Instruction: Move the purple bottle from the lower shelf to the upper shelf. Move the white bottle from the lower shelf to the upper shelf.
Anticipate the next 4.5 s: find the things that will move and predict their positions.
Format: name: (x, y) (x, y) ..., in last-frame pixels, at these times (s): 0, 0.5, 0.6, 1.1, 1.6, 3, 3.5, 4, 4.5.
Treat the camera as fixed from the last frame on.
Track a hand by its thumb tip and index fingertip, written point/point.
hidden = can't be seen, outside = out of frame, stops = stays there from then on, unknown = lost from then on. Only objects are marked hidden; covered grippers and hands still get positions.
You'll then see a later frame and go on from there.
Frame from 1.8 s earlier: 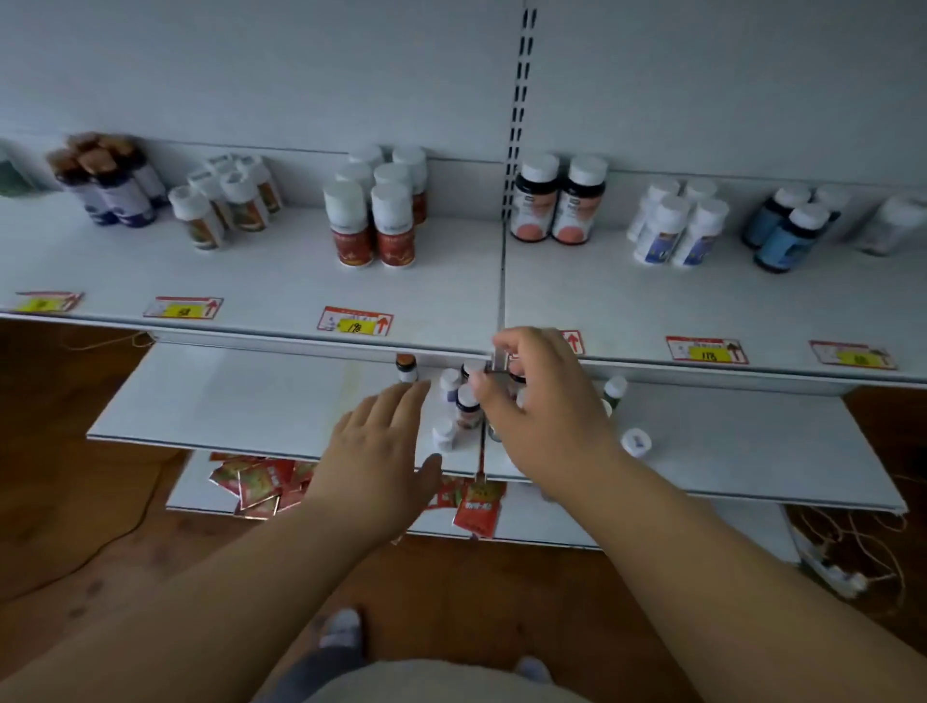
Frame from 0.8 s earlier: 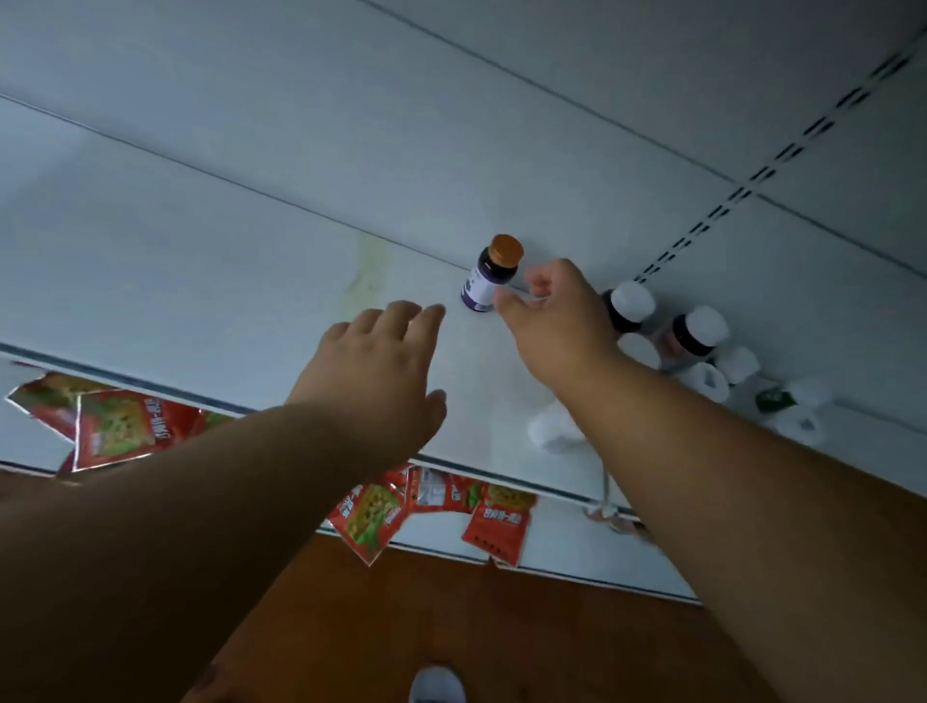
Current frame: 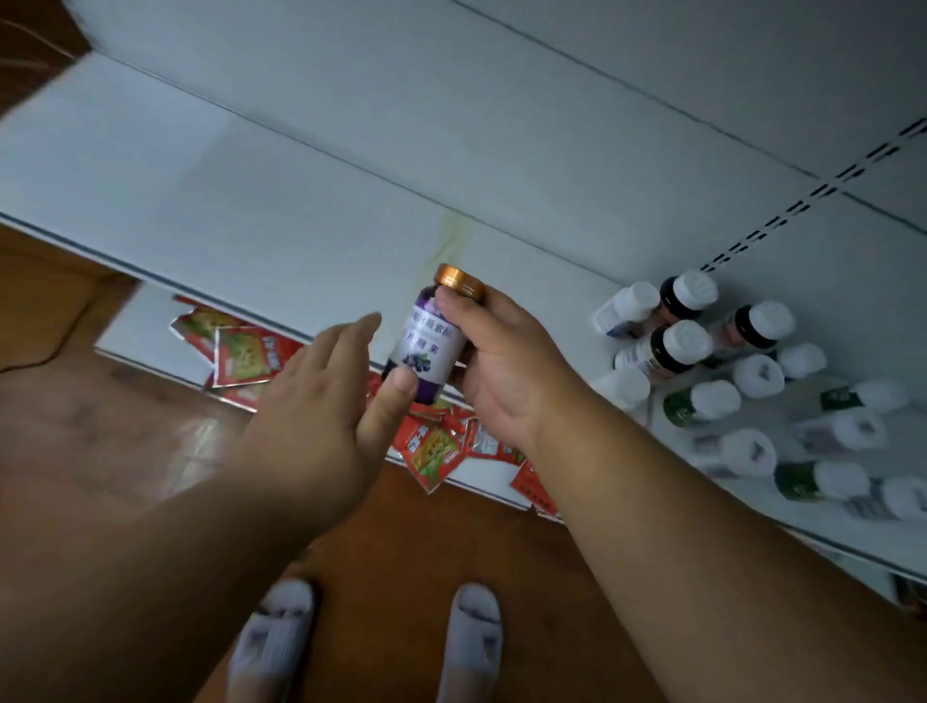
white bottle with blue label: (620, 388) (620, 388) (620, 388) (620, 388) (620, 388) (620, 388) (620, 388) (611, 394) outside

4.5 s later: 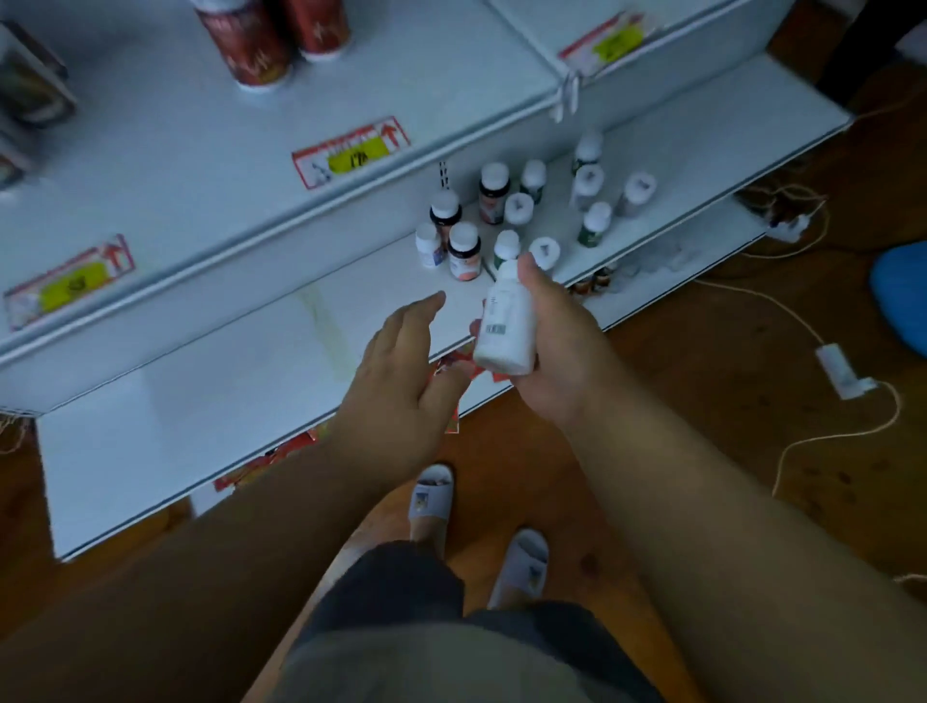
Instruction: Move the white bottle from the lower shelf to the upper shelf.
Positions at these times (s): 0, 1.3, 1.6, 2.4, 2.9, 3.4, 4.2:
white bottle with blue label: (505, 319) outside outside outside outside stops
left hand: (465, 360)/(445, 289) outside outside outside outside (618, 265)/(515, 236) (490, 290)/(444, 288)
right hand: (507, 260)/(490, 282) outside outside outside outside (616, 217)/(590, 176) (457, 251)/(459, 223)

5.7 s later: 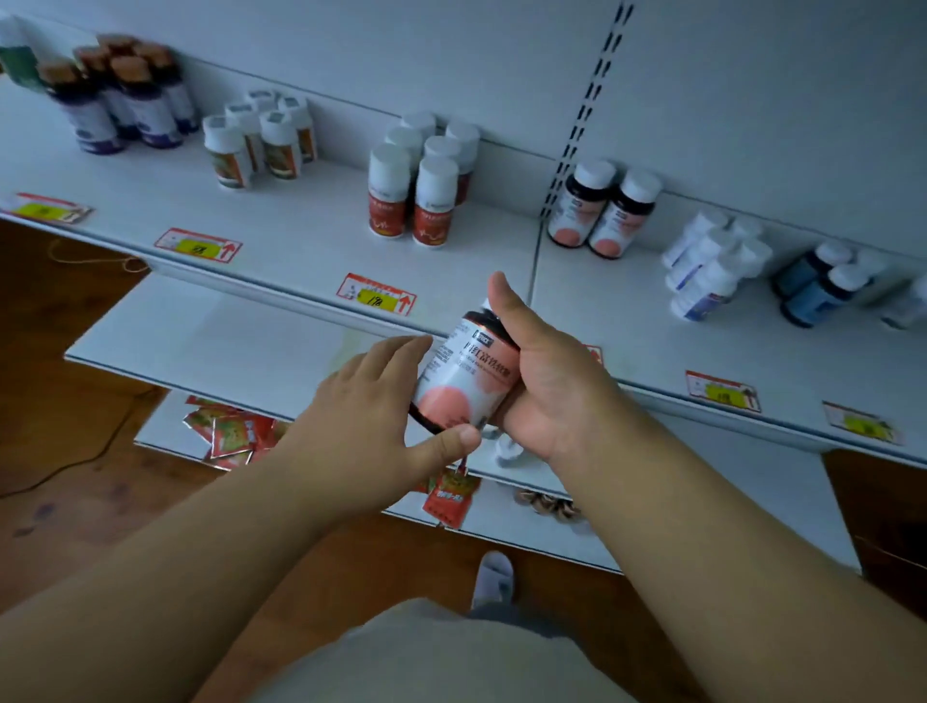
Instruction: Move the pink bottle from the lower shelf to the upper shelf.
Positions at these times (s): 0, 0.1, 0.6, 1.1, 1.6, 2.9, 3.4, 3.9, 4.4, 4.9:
dark bottle with pink label: (466, 371) (514, 344) (606, 274) (574, 234) (580, 230) (575, 236) stops
white bottle with blue label: (449, 371) (449, 371) (449, 371) (449, 371) (449, 371) (449, 371) (449, 370) (450, 373) (404, 412) (482, 538)
left hand: (481, 426)/(435, 332) (525, 396)/(474, 310) (633, 324)/(583, 262) (559, 298)/(541, 239) (564, 287)/(548, 236) (393, 414)/(412, 356) (407, 409)/(415, 368) (407, 402)/(413, 364) (390, 423)/(394, 377) (420, 554)/(464, 459)
right hand: (483, 283)/(469, 322) (528, 279)/(518, 298) (617, 260)/(595, 245) (569, 216)/(587, 209) (570, 249)/(599, 208) (417, 392)/(446, 380) (431, 382)/(446, 372) (449, 380)/(449, 363) (405, 394)/(415, 401) (519, 489)/(488, 474)

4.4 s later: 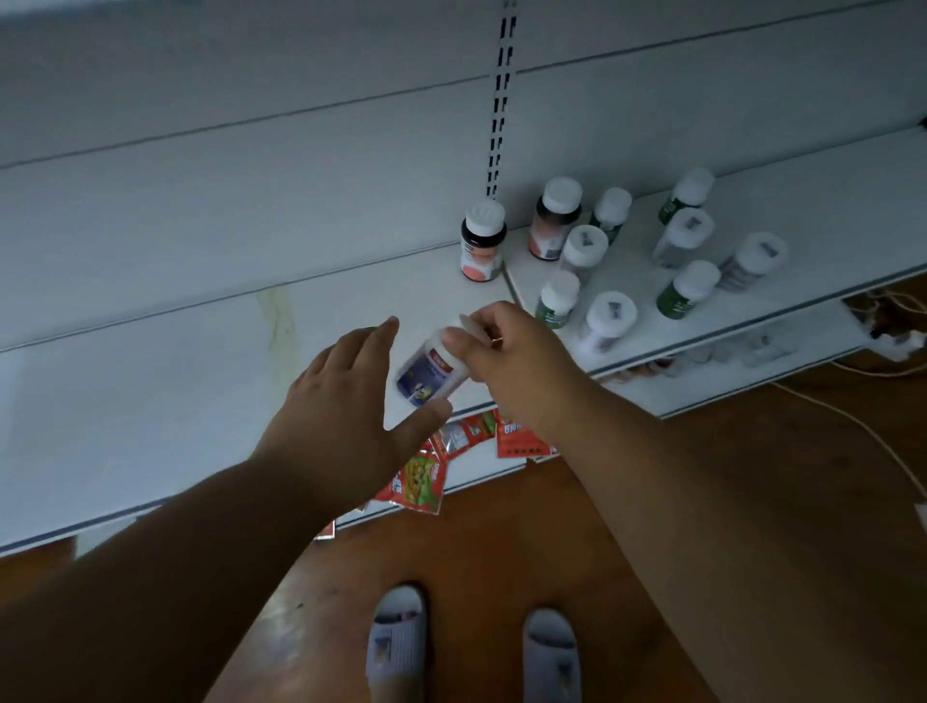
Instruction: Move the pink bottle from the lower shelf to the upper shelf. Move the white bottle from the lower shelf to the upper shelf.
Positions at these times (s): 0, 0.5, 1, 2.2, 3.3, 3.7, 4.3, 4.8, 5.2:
white bottle with blue label: (439, 364) hidden hidden outside outside stops
white bottle with gold-trimmed label: (607, 322) (607, 322) (607, 322) (607, 322) (607, 322) (607, 322) (604, 335) outside hidden

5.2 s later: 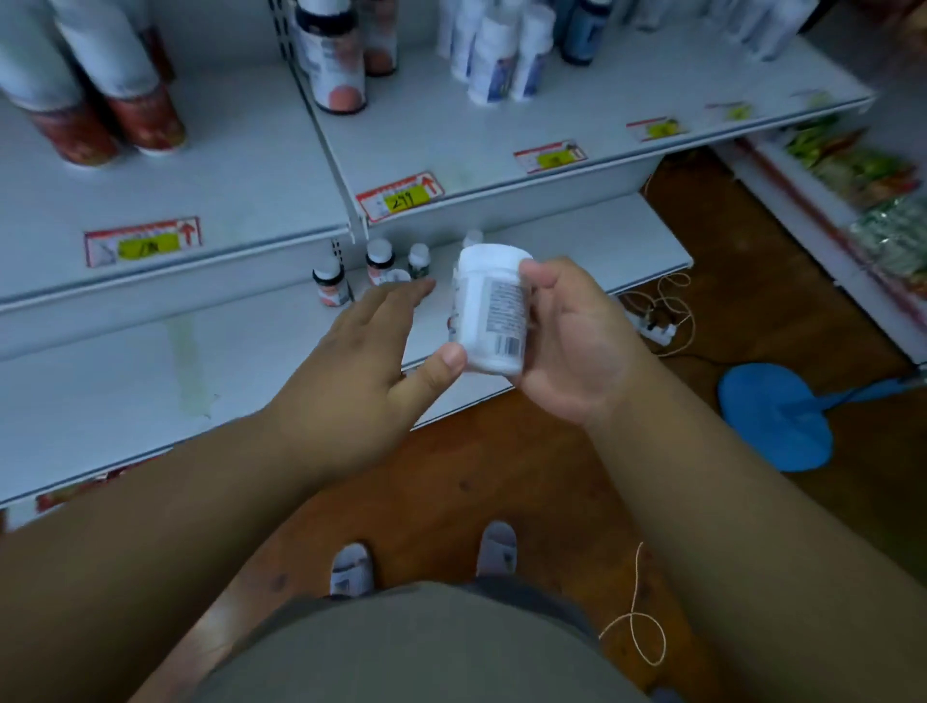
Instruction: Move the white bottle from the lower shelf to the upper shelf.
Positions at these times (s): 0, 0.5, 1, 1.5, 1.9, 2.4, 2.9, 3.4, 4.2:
white bottle with gold-trimmed label: (491, 309) (732, 206) (763, 94) (724, 22) (662, 12) outside outside stops
left hand: (461, 345)/(433, 273) (814, 224)/(711, 155) (824, 83)/(754, 53) (731, 62)/(696, 12) (719, 7)/outside (709, 21)/outside (658, 149)/(608, 103) (537, 331)/(477, 294) (332, 340)/(296, 321)
right hand: (510, 269)/(465, 269) (818, 113)/(735, 147) (812, 23)/(792, 41) (737, 0)/outside outside outside (686, 67)/(673, 42) (559, 282)/(540, 245) (317, 297)/(341, 283)

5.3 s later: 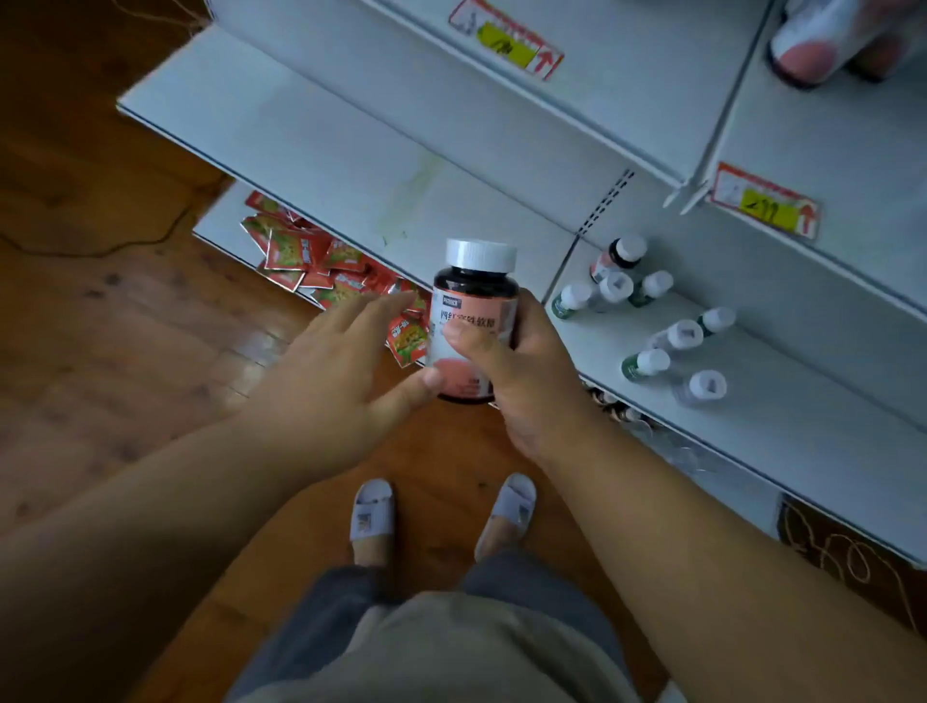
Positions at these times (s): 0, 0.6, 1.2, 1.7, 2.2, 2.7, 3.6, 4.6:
dark bottle with pink label: (471, 320) outside outside outside outside stops
white bottle with green label: (571, 300) (571, 300) (571, 300) (571, 300) (571, 300) (571, 300) (571, 300) (467, 271)
left hand: (446, 365)/(411, 285) outside outside (916, 48)/outside (872, 134)/outside (718, 292)/(797, 170) (531, 319)/(554, 279) (388, 304)/(412, 212)
right hand: (443, 326)/(463, 297) outside outside (897, 44)/outside (917, 102)/outside (871, 195)/outside (550, 303)/(587, 302) (540, 200)/(453, 235)

